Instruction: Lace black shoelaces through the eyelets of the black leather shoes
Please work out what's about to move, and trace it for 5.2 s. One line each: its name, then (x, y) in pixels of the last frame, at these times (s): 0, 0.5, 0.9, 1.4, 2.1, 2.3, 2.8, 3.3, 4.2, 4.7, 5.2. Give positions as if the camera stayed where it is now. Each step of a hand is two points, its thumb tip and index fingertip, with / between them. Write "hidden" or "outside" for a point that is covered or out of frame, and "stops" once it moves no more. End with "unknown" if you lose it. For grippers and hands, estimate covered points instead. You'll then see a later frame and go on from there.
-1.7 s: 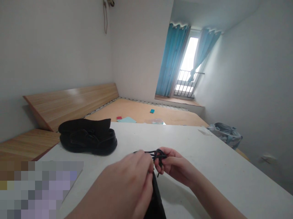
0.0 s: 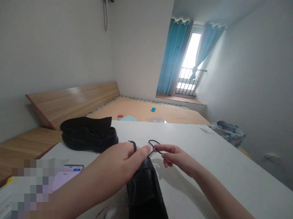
black shoelace: (152, 148) (154, 150) (154, 149) (154, 150) (156, 150) (157, 155) (157, 169) (161, 183) (162, 190) stops
black leather shoe: (145, 186) (145, 186) (150, 187) (149, 189) (148, 191) (147, 190) (144, 188) (143, 188) (142, 191) stops
left hand: (146, 145)/(135, 169) (132, 160)/(129, 164) (143, 167)/(149, 174) (148, 175)/(153, 174) (151, 169)/(152, 175) (152, 160)/(152, 166) (132, 163)/(137, 171) (117, 168)/(122, 175) (120, 172)/(119, 181) (126, 169)/(123, 180) (128, 164)/(130, 169)
right hand: (163, 158)/(155, 146) (165, 159)/(161, 157) (164, 165)/(159, 166) (162, 169)/(161, 171) (155, 174)/(159, 172) (156, 164)/(154, 165) (148, 147)/(153, 160) (138, 173)/(136, 174) (137, 181)/(136, 175) (136, 176)/(134, 176) (138, 168)/(135, 170)

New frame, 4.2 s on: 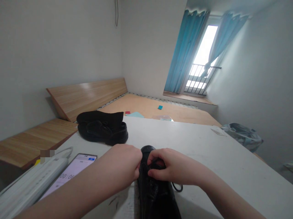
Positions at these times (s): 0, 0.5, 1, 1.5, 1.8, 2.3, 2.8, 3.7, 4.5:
black shoelace: (176, 187) (177, 187) (177, 187) (168, 163) (167, 160) (166, 159) (169, 160) (187, 159) (168, 161)
black leather shoe: (155, 186) (156, 185) (156, 186) (158, 182) (158, 182) (158, 182) (158, 182) (160, 184) (161, 180)
left hand: (135, 165)/(133, 174) (139, 163)/(137, 173) (141, 159)/(143, 163) (163, 138)/(164, 142) (163, 135)/(164, 140) (163, 133)/(164, 138) (158, 140)/(165, 137) (153, 159)/(159, 168) (149, 114)/(144, 130)
right hand: (151, 176)/(149, 170) (150, 171)/(147, 171) (151, 163)/(148, 165) (168, 131)/(171, 139) (163, 131)/(163, 138) (160, 135)/(161, 141) (171, 139)/(181, 149) (209, 120)/(217, 147) (199, 105)/(197, 111)

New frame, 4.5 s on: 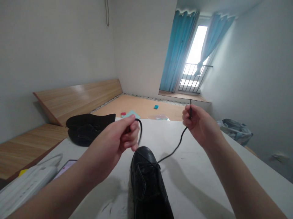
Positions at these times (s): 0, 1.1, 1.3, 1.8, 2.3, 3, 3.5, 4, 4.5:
black shoelace: (157, 162) (158, 165) (158, 165) (156, 162) (156, 166) (151, 165) (149, 167) (139, 167) (139, 170)
black leather shoe: (148, 184) (153, 189) (153, 190) (148, 186) (148, 186) (148, 186) (148, 186) (146, 187) (147, 190)
left hand: (136, 115)/(131, 133) (156, 175)/(159, 174) (157, 175)/(159, 177) (155, 144)/(153, 151) (137, 142)/(141, 150) (132, 147)/(129, 158) (143, 153)/(132, 169) (127, 173)/(127, 182) (129, 175)/(129, 185)
right hand: (188, 104)/(186, 110) (174, 176)/(176, 179) (169, 178)/(171, 181) (159, 154)/(160, 167) (166, 128)/(166, 133) (144, 147)/(149, 155) (139, 160)/(152, 161) (145, 165)/(149, 172) (145, 178)/(139, 179)

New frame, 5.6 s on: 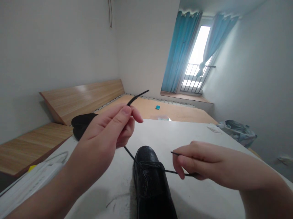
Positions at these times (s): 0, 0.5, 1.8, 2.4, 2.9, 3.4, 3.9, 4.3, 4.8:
black shoelace: (151, 165) (175, 167) (158, 155) (153, 160) (166, 162) (171, 160) (170, 161) (162, 160) (145, 162)
black leather shoe: (151, 184) (151, 184) (151, 184) (151, 184) (163, 189) (164, 187) (163, 184) (158, 174) (148, 172)
left hand: (130, 106)/(139, 123) (168, 172)/(166, 176) (157, 131)/(159, 145) (138, 126)/(131, 102) (160, 180)/(164, 181) (159, 177)/(164, 179) (159, 175)/(163, 183) (150, 169)/(158, 176) (131, 178)/(138, 179)
right hand: (172, 160)/(184, 181) (163, 123)/(156, 141) (158, 137)/(162, 152) (194, 113)/(185, 110) (173, 161)/(168, 167) (178, 184)/(169, 183) (178, 177)/(168, 167) (172, 167)/(166, 180) (154, 172)/(146, 173)

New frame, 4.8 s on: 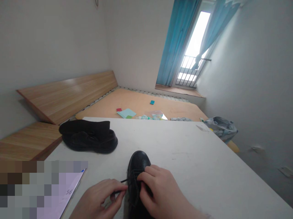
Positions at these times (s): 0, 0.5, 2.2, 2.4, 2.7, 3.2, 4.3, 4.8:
black shoelace: (135, 175) (135, 177) hidden hidden (149, 170) (145, 170) (142, 171) (145, 177)
black leather shoe: (137, 187) (137, 188) (143, 186) (143, 189) (146, 195) (142, 188) stops
left hand: (122, 193)/(128, 193) (121, 190)/(127, 194) (137, 199)/(138, 168) (139, 201)/(141, 169) (151, 183)/(152, 188) (142, 161)/(148, 176) (139, 174)/(149, 171) (134, 169)/(136, 175)
right hand: (143, 187)/(136, 188) (140, 192)/(134, 192) unknown

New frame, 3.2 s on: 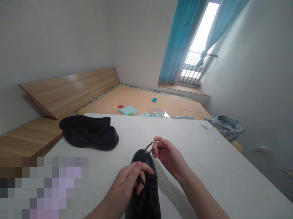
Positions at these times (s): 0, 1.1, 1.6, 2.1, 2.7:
black shoelace: (147, 170) (143, 171) (146, 178) (143, 179) (145, 183)
left hand: (143, 160)/(149, 176) (140, 174)/(151, 172) (134, 170)/(137, 176) (113, 177)/(120, 165) (135, 186)/(138, 187)
right hand: (158, 138)/(154, 141) (146, 173)/(144, 176) (182, 163)/(179, 181) (166, 181)/(161, 172) (157, 186)/(159, 191)

